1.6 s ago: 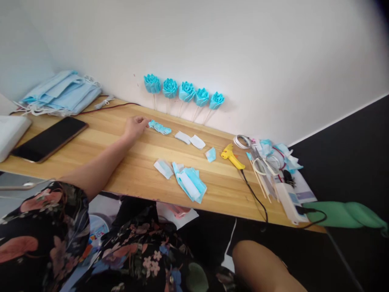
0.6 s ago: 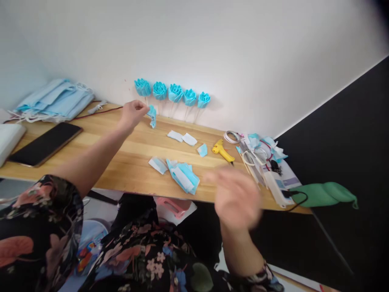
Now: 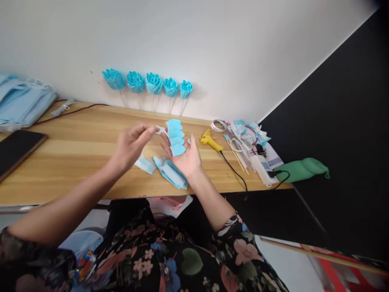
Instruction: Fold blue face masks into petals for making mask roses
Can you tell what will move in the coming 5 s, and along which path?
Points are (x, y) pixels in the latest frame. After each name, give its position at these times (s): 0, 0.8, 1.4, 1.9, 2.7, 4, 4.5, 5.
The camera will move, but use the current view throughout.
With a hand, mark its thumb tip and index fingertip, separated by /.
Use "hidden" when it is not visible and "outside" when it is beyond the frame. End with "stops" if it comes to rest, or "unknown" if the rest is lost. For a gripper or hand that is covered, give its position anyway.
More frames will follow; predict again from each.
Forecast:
strip of joined blue petals: (176, 137) (164, 141) (156, 130) (151, 132) (151, 132) (148, 134) (149, 133) (146, 133)
left hand: (158, 131)/(160, 136) (160, 126)/(158, 132) (154, 123)/(151, 127) (149, 122)/(147, 132) (151, 125)/(155, 130) (148, 125)/(148, 128) (154, 129)/(157, 134) (152, 128)/(154, 134)
right hand: (190, 130)/(174, 128) (162, 131)/(162, 130) (160, 120)/(162, 127) (160, 126)/(160, 132) (160, 126)/(162, 133) (158, 129)/(160, 136) (160, 127)/(161, 134) (164, 125)/(159, 129)

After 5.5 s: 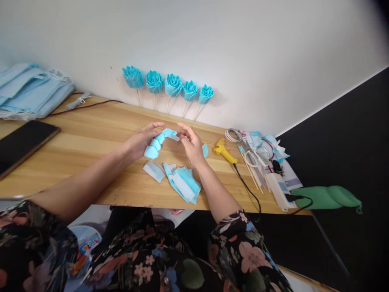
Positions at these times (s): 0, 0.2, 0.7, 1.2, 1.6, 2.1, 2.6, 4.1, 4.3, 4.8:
strip of joined blue petals: (159, 141) (157, 140) (168, 132) (140, 129) (129, 124) stops
narrow folded white-blue mask piece: hidden hidden hidden (172, 135) (172, 135) (172, 135) (175, 130) (166, 134) (164, 144) (165, 143)
left hand: (164, 132)/(164, 126) (167, 135)/(171, 132) (157, 121)/(160, 125) (130, 122)/(135, 117) (128, 117)/(129, 112) (150, 129)/(156, 130) (163, 128)/(164, 122) (156, 129)/(160, 117) (161, 136)/(167, 127) (158, 136)/(163, 120)
right hand: (178, 134)/(176, 123) (172, 140)/(170, 133) (181, 130)/(183, 126) (189, 125)/(188, 123) (186, 135)/(186, 128) (177, 141)/(175, 136) (180, 131)/(179, 136) (172, 143)/(166, 137) (165, 148)/(160, 142) (195, 136)/(192, 132)

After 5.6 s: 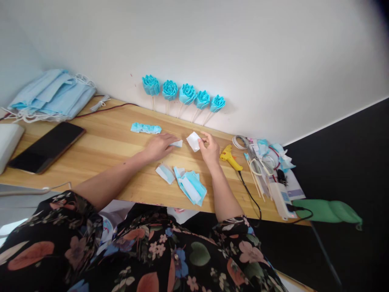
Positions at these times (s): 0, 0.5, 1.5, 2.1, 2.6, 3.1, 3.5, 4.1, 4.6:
strip of joined blue petals: (146, 128) (146, 128) (146, 128) (146, 128) (146, 128) (146, 128) (146, 128) (157, 123) (162, 127)
narrow folded white-blue mask piece: (176, 144) (175, 142) (185, 123) (184, 133) (184, 133) (185, 134) (180, 134) stops
folded white mask piece: (194, 141) (186, 148) (195, 137) stops
left hand: (173, 145)/(179, 140) (167, 139)/(175, 140) (178, 125)/(181, 126) (184, 141)/(185, 137) (184, 142)/(186, 135) (187, 144)/(186, 140) (155, 115)/(153, 113) (153, 119)/(151, 120) (161, 119)/(156, 118)
right hand: (200, 140)/(199, 133) (191, 145)/(188, 139) (198, 133)/(195, 134) (196, 133)/(192, 128) (200, 128)/(194, 123) (200, 132)/(192, 128) (189, 136)/(183, 134) (221, 140)/(214, 135) (213, 154)/(207, 150)

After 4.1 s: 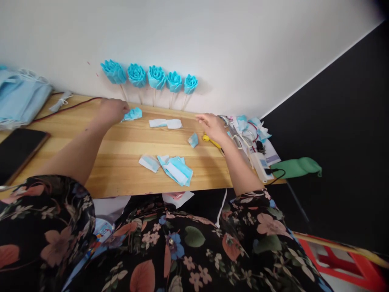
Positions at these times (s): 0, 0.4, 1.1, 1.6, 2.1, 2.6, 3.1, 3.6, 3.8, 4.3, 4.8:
strip of joined blue petals: (132, 114) (137, 118) (141, 115) (135, 116) stops
blue and white mask square: (193, 140) (193, 140) (185, 130) (181, 120) (173, 121) (179, 121) (176, 133) (176, 133) (176, 134) (176, 131) (172, 137)
left hand: (128, 112)/(127, 114) (136, 110)/(131, 110) (141, 119)/(138, 108) (165, 116)/(167, 124) (164, 121)/(164, 126) (177, 112)/(176, 117) (180, 103)/(182, 91) (153, 96)/(151, 76) (142, 95)/(137, 74) (156, 120)/(157, 114) (168, 137)/(167, 123)
right hand: (199, 122)/(193, 118) (196, 137)/(190, 135) (191, 131)/(190, 131) (188, 123)/(184, 123) (178, 121)/(174, 113) (180, 128)/(177, 120) (179, 135)/(176, 130) (179, 135)/(176, 130) (180, 136)/(176, 130) (179, 134)/(177, 128) (176, 136)/(172, 132)

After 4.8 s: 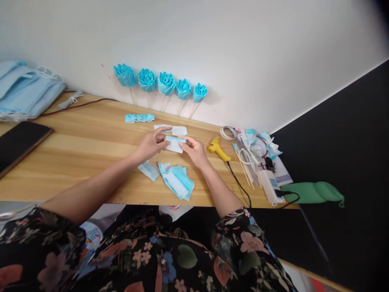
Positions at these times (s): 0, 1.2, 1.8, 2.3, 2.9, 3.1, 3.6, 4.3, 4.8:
left hand: (171, 144)/(172, 129) (171, 144)/(171, 122) (170, 139)/(168, 118) (177, 147)/(177, 140) (173, 141)/(169, 145) (174, 143)/(171, 147) (173, 142)/(170, 149) (175, 144)/(173, 148) (171, 139)/(165, 140)

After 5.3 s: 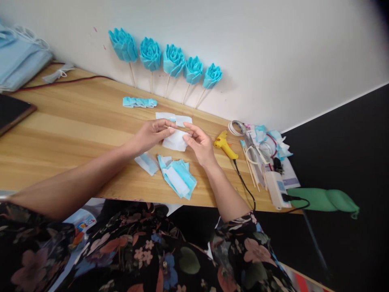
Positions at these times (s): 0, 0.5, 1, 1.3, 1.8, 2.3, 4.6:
blue and white mask square: (176, 140) (177, 135) (178, 134) (177, 137) (179, 135) (183, 131) (192, 132)
left hand: (177, 131)/(176, 131) (176, 134)/(171, 136) (175, 133)/(173, 133) (176, 135)/(176, 129) (177, 133)/(171, 139) (177, 127)/(170, 135) outside
right hand: (183, 136)/(182, 124) (191, 129)/(187, 121) (184, 137)/(185, 136) (187, 139)/(185, 140) (183, 137)/(182, 134) (188, 134)/(186, 135) (196, 126)/(194, 129)

